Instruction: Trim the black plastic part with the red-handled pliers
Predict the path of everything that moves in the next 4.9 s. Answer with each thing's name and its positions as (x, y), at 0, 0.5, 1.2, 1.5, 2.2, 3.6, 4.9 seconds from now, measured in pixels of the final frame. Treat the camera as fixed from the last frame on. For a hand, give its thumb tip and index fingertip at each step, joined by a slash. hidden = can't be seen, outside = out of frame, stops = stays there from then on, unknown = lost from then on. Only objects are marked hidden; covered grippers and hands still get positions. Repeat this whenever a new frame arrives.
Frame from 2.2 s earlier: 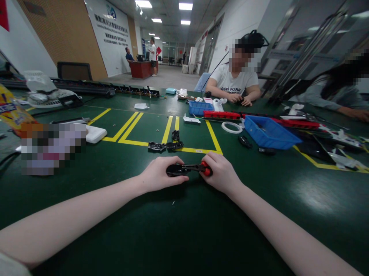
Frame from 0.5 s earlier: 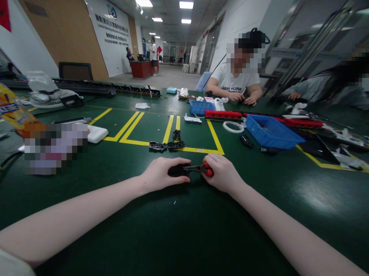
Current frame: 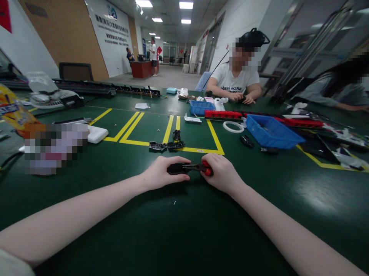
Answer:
left hand: (189, 178)/(192, 162) (189, 180)/(189, 167) (188, 178)/(186, 166) (189, 178)/(185, 166) (189, 177)/(186, 163) (188, 178)/(192, 160) (190, 178)/(193, 164)

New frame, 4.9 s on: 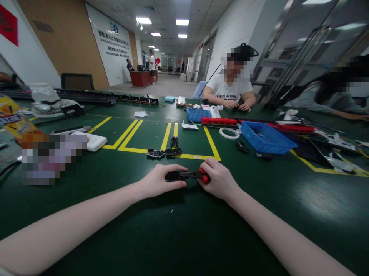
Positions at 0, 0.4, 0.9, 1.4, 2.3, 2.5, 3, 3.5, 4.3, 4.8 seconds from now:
red-handled needle-nose pliers: (201, 176) (201, 175) (201, 175) (201, 176) (201, 175) (202, 175) (196, 181) (202, 172) (200, 177) (201, 177)
black plastic part: (175, 176) (175, 176) (174, 177) (175, 177) (174, 176) (176, 177) (177, 183) (176, 179) (175, 181) (175, 183)
left hand: (187, 185)/(189, 171) (187, 184)/(190, 171) (185, 186)/(188, 169) (186, 183)/(188, 175) (186, 184)/(188, 170) (186, 184)/(189, 171) (187, 191)/(191, 176) (187, 189)/(190, 177) (186, 191)/(189, 182) (186, 194)/(185, 188)

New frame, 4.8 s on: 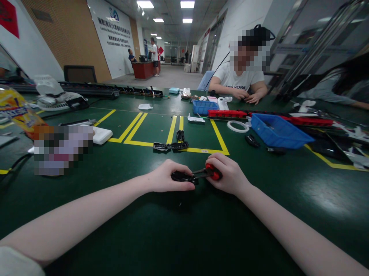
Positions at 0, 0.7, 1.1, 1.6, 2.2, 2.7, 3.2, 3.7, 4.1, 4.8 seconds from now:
left hand: (195, 189)/(194, 183) (194, 197)/(197, 181) (193, 185)/(198, 176) (193, 188)/(194, 185) (193, 187)/(192, 183) (193, 190)/(193, 185) (194, 193)/(191, 186) (194, 198)/(191, 190) stops
right hand: (207, 172)/(206, 167) (207, 174)/(207, 171) (208, 171)/(208, 168) (208, 172)/(205, 169) (206, 172)/(204, 168) (205, 175)/(206, 172) (206, 174)/(206, 173) (205, 178)/(205, 175) stops

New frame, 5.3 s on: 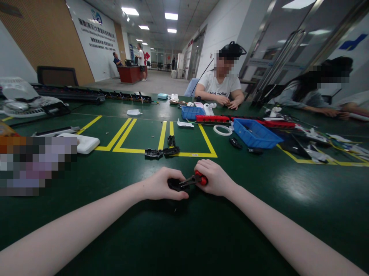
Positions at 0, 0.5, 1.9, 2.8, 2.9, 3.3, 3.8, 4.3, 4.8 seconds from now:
red-handled needle-nose pliers: (198, 178) (198, 179) (198, 175) (198, 174) (198, 176) (198, 177) (199, 174) stops
black plastic part: (177, 185) (178, 186) (178, 182) (178, 181) (178, 183) (178, 183) (177, 180) (176, 177) (175, 180)
left hand: (188, 198)/(185, 192) (187, 200)/(185, 193) (188, 192)/(186, 187) (188, 190)/(187, 184) (188, 192)/(186, 186) (187, 193)/(186, 186) (187, 191)/(188, 179) (183, 184)/(187, 171) (183, 185)/(185, 173)
right hand: (197, 180)/(198, 177) (197, 181)/(198, 178) (197, 177)/(198, 174) (197, 176)/(198, 172) (197, 177)/(198, 173) (197, 178)/(198, 175) (198, 174)/(199, 172) stops

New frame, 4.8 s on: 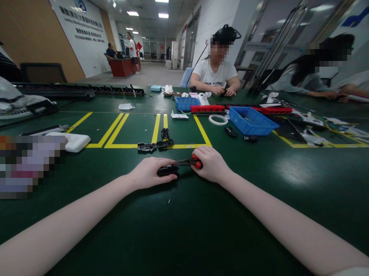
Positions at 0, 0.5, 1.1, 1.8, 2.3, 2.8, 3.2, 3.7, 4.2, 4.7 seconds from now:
red-handled needle-nose pliers: (194, 162) (193, 162) (194, 163) (194, 161) (194, 161) (186, 176) (179, 174) (186, 183) (172, 171) (179, 170)
left hand: (176, 177)/(179, 164) (176, 177)/(180, 160) (175, 174)/(178, 169) (175, 175)/(179, 164) (173, 171)/(176, 159) (201, 186)/(200, 174) (186, 179)/(186, 171) (190, 182)/(196, 182) (181, 172)/(180, 165) (189, 183)/(191, 172)
right hand: (193, 163)/(194, 160) (193, 164)/(194, 161) (194, 164)/(195, 162) (192, 163)/(194, 159) (192, 163)/(193, 159) (185, 173)/(184, 165) (180, 184)/(176, 163) (188, 168)/(187, 175) (184, 182)/(175, 154) (188, 176)/(181, 157)

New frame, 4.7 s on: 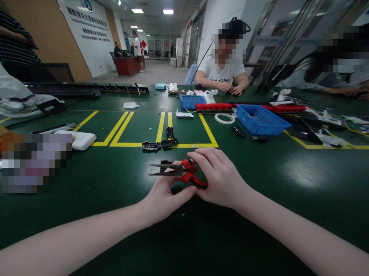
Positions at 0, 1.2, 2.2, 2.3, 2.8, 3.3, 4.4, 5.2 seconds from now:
red-handled needle-nose pliers: (184, 171) (201, 157) (183, 169) (182, 169) (177, 165) (181, 167) (204, 155) (199, 160)
left hand: (196, 185)/(198, 174) (178, 174)/(177, 162) (189, 174)/(192, 174) (188, 174)/(192, 173) (188, 169)/(189, 165) (189, 179)/(189, 151) (173, 170)/(173, 159) (174, 168)/(175, 159)
right hand: (194, 177)/(187, 157) (203, 159)/(202, 152) (188, 169)/(182, 167) (188, 170)/(181, 167) (184, 178)/(184, 155) (190, 179)/(187, 154) (205, 161)/(204, 150) (201, 166)/(199, 153)

